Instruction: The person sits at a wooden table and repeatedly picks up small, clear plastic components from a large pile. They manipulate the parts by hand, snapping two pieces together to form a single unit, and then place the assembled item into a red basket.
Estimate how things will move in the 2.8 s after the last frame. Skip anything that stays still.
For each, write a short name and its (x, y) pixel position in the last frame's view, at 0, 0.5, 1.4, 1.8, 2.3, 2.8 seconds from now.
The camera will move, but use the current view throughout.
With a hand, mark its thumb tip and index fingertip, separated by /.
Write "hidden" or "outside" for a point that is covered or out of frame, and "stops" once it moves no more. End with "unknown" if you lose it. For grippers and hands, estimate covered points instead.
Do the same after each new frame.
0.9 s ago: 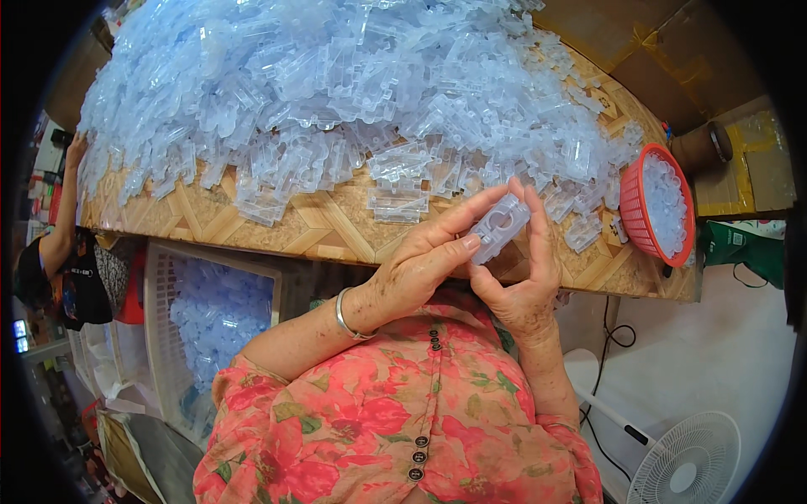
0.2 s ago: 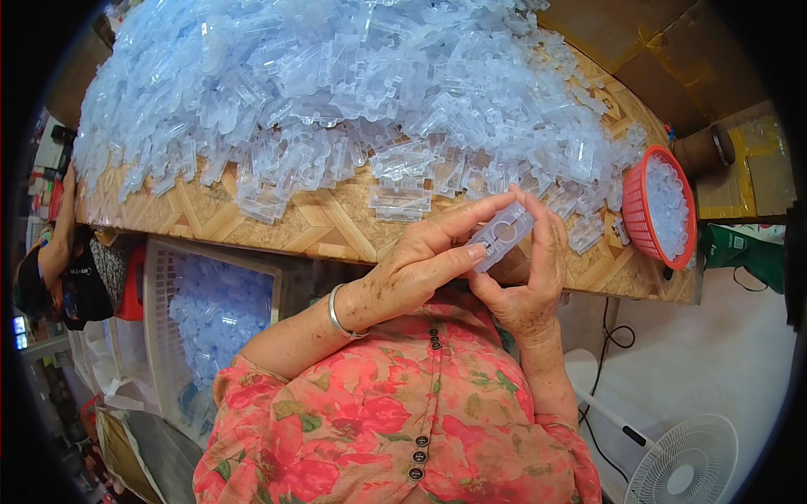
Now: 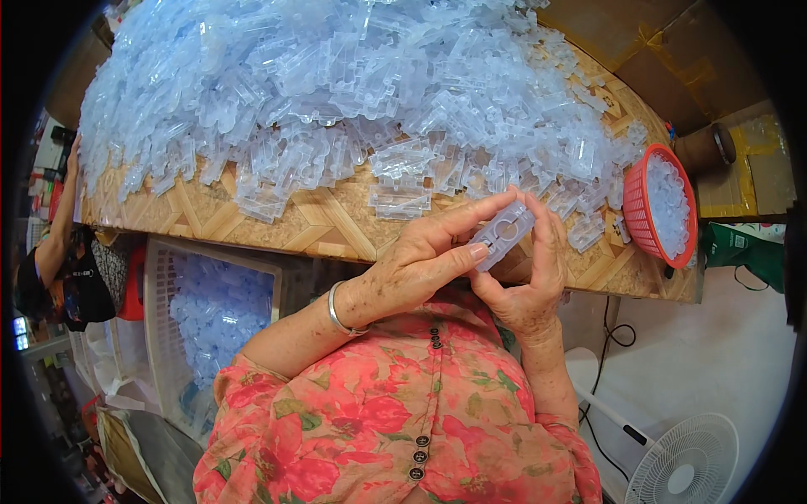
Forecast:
clear plastic case with round hole: (503, 233) (506, 237) (494, 243) (485, 242) (487, 229) (492, 236)
left hand: (484, 250)/(505, 199) (488, 257)/(509, 204) (477, 267)/(500, 219) (470, 256)/(488, 219) (471, 245)/(483, 209) (475, 254)/(487, 215)
right hand: (474, 260)/(527, 195) (478, 259)/(533, 201) (489, 264)/(511, 216) (488, 257)/(500, 229) (545, 190)/(555, 176) (596, 93)/(597, 84)

